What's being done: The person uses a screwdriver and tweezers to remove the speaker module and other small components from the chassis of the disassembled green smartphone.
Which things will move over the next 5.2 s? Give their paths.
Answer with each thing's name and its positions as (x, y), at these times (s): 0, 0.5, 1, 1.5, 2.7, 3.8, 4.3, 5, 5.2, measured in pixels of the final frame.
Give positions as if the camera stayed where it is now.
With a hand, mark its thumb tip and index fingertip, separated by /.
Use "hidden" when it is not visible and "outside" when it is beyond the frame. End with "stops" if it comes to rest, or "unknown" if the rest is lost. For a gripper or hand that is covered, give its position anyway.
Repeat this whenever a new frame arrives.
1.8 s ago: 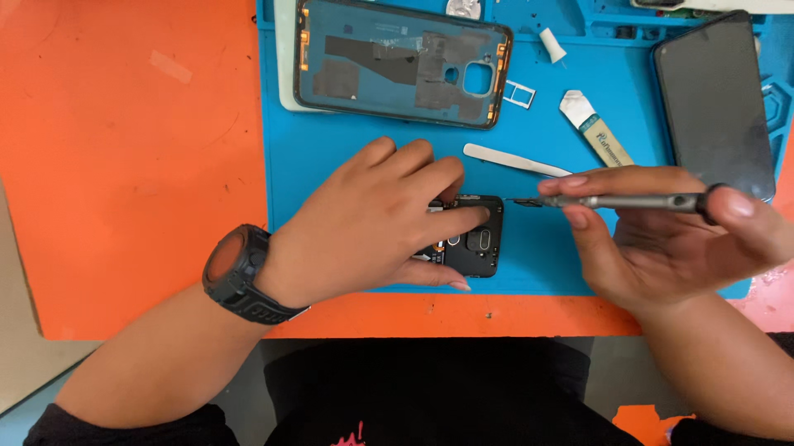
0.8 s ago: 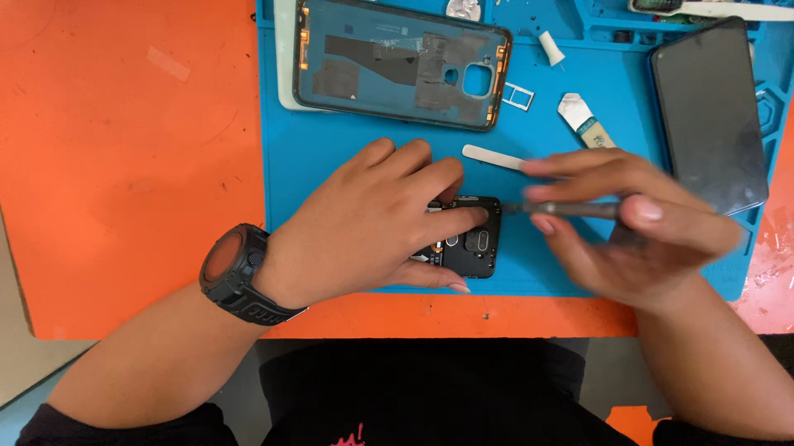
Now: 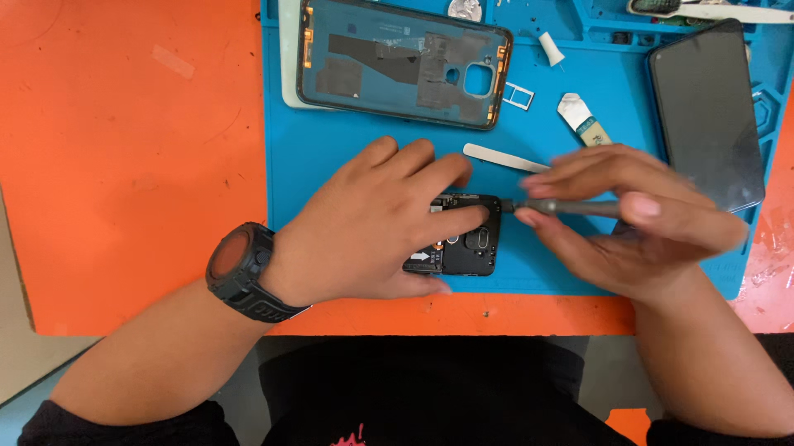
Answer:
silver precision screwdriver: (576, 207) (570, 210) (562, 222) (644, 156) (620, 168) (620, 268) (603, 268) (608, 267) (625, 303)
left hand: (442, 292)/(477, 212) (447, 288)/(472, 215) (443, 289)/(472, 216) (432, 171)/(435, 169) (437, 172)/(430, 171) (478, 240)/(463, 231) (471, 237)/(465, 227) (485, 279)/(468, 197) (447, 296)/(470, 223)
right hand: (514, 213)/(630, 190) (536, 218)/(615, 214) (517, 227)/(607, 231) (573, 168)/(743, 128) (562, 174)/(700, 152) (542, 252)/(579, 233) (582, 272)/(540, 241) (529, 244)/(742, 283) (556, 286)/(751, 341)

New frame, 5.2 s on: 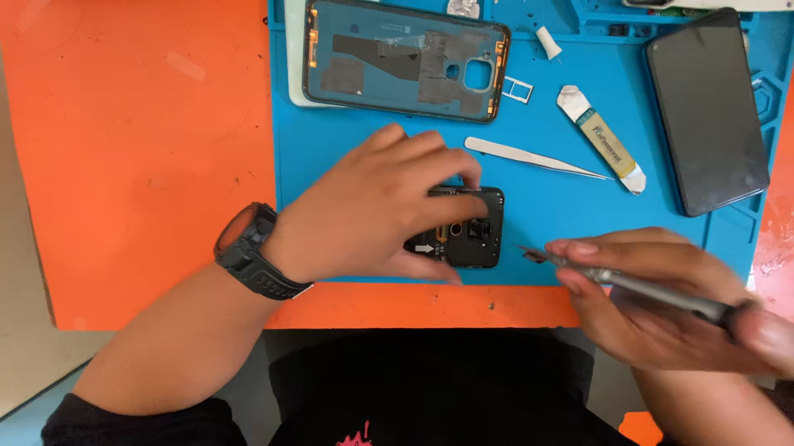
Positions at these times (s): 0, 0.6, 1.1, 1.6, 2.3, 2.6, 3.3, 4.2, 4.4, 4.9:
silver precision screwdriver: (627, 282) (576, 256) (553, 268) (557, 268) (566, 258) (558, 268) (552, 262) (667, 281) (663, 278) (658, 281)
left hand: (453, 286)/(474, 213) (446, 279)/(475, 215) (449, 279)/(473, 216) (467, 264)/(471, 215) (466, 267)/(474, 215) (467, 266)/(472, 219) (453, 177)/(459, 160) (499, 224)/(503, 222) (503, 230)/(511, 226) (497, 220)/(506, 217)
right hand: (560, 273)/(746, 305) (520, 261)/(652, 256) (527, 274)/(595, 280) (519, 271)/(605, 280) (532, 265)/(624, 265) (512, 269)/(616, 290) (504, 267)/(590, 272) (650, 266)/(656, 261) (615, 258)/(626, 242) (608, 264)/(613, 249)

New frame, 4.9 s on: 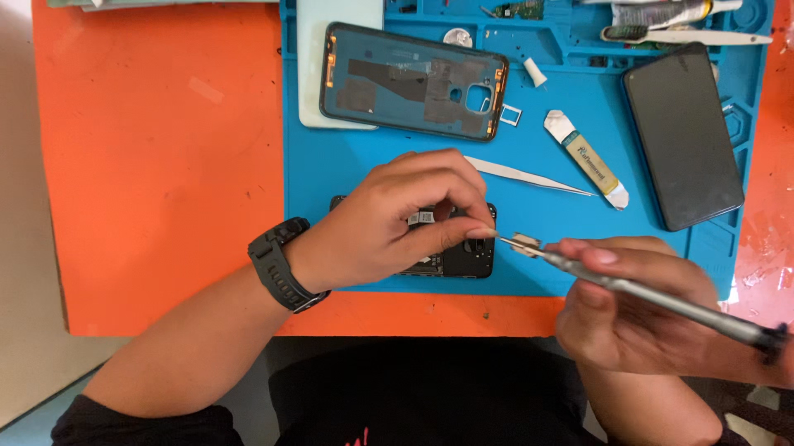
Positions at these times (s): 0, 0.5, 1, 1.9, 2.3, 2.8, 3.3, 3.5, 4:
silver precision screwdriver: (633, 289) (628, 281) (620, 271) (576, 293) (569, 279) (563, 292) (567, 286) (566, 286) (550, 297)
left hand: (483, 231)/(492, 229) (479, 231)/(488, 228) (477, 231)/(485, 229) (452, 291)/(475, 246) stops
right hand: (588, 273)/(593, 259) (587, 267)/(590, 255) (584, 255)/(719, 287) (546, 292)/(645, 313) (544, 279)/(636, 293) (537, 295)/(615, 314) (548, 291)/(633, 301) (543, 292)/(627, 299) (521, 294)/(597, 322)

